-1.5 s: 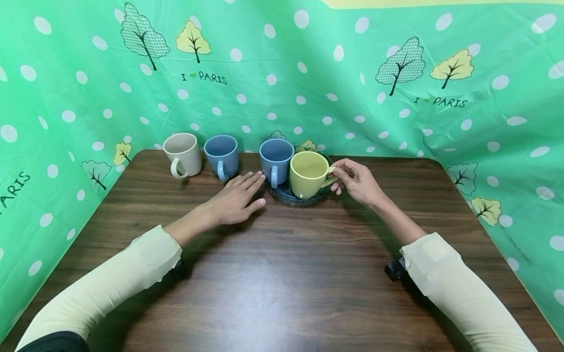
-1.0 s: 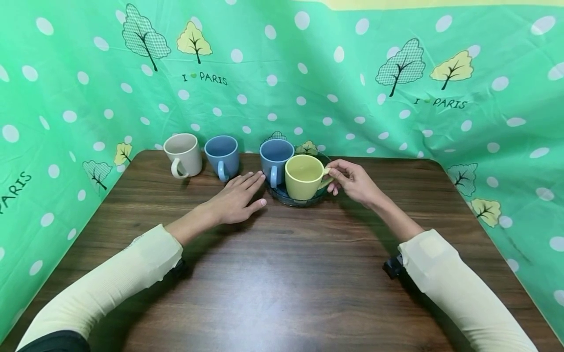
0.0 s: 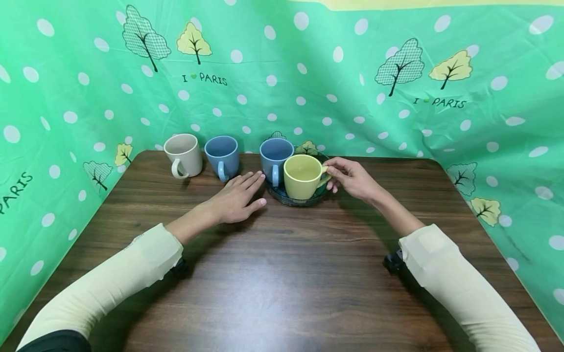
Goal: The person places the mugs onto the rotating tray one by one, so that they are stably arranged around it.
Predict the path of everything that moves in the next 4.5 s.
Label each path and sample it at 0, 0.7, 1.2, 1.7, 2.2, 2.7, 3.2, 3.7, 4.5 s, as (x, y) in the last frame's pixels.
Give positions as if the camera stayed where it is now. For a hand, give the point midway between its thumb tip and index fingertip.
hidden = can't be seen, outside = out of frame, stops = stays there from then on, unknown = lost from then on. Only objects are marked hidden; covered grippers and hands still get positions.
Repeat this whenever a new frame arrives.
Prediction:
left hand: (273, 188) (268, 185) (264, 188) (259, 189) (252, 188) (243, 189) (233, 184) (229, 179) (234, 170)
right hand: (333, 169) (347, 163) (348, 165) (344, 165) (344, 163) (340, 162) (341, 160) (337, 157) (333, 154)

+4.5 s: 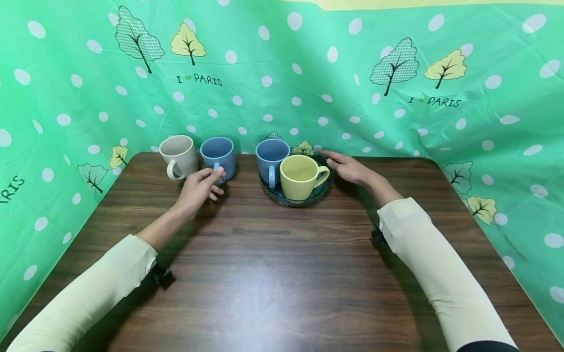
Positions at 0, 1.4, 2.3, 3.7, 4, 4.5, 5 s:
yellow mug: (299, 177) (294, 177) (286, 176) (281, 172) (280, 172) (278, 171) (276, 169)
blue mug: (272, 160) (273, 157) (275, 150) (279, 144) (280, 144) stops
right hand: (329, 154) (333, 158) (336, 162) (335, 167) (335, 170) (335, 172) (336, 175)

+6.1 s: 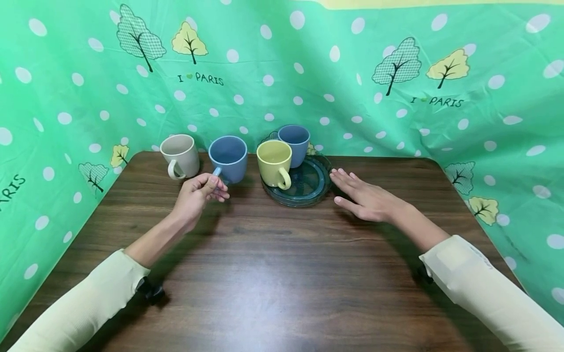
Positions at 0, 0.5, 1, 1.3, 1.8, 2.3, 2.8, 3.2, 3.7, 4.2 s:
blue mug: (294, 144) (297, 145) (299, 146) (301, 146) (303, 147) (306, 147) hidden hidden hidden hidden
blue mug: (228, 159) (232, 163) (235, 166) (234, 168) (235, 170) (235, 170) (241, 169) (242, 167) (247, 168) (252, 169)
left hand: (227, 181) (231, 185) (232, 188) (232, 190) (232, 192) (233, 192) (237, 191) (240, 190) (244, 191) (248, 191)
right hand: (342, 187) (342, 191) (341, 195) (341, 197) (339, 201) (337, 205) unknown

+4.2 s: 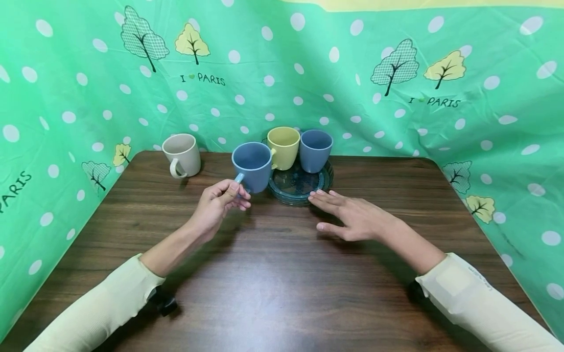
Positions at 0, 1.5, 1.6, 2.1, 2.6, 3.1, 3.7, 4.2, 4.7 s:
blue mug: (253, 167) (266, 163) (266, 162) (272, 164) (277, 164) (281, 166) stops
left hand: (250, 189) (264, 183) (265, 183) (272, 183) (280, 183) (286, 184) (292, 184) (297, 184) (299, 184)

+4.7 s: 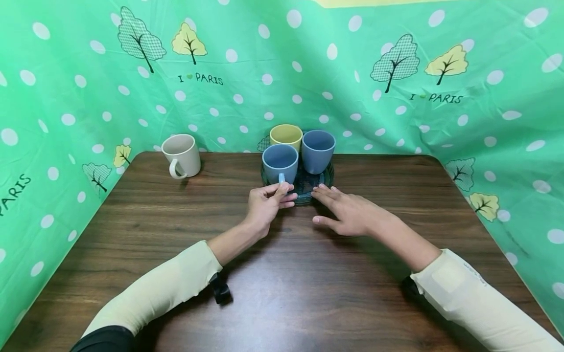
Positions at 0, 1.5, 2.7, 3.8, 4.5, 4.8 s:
left hand: (298, 183) (296, 182) (290, 186) (283, 187) stops
right hand: (322, 206) (321, 206) (332, 193) (342, 180) stops

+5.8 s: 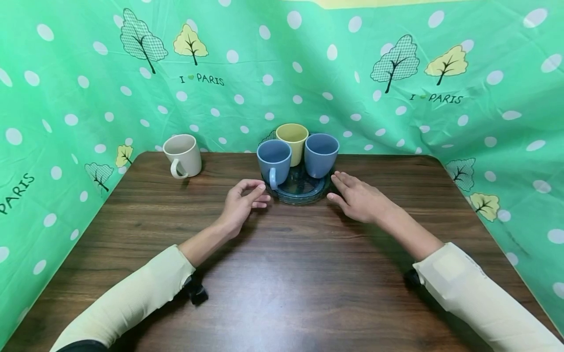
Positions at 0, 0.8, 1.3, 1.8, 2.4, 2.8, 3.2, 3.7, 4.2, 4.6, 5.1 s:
left hand: (272, 185) (264, 183) (259, 183) (251, 181) (240, 178) (237, 180) (231, 180) (223, 181) (213, 178) (209, 177) (200, 177)

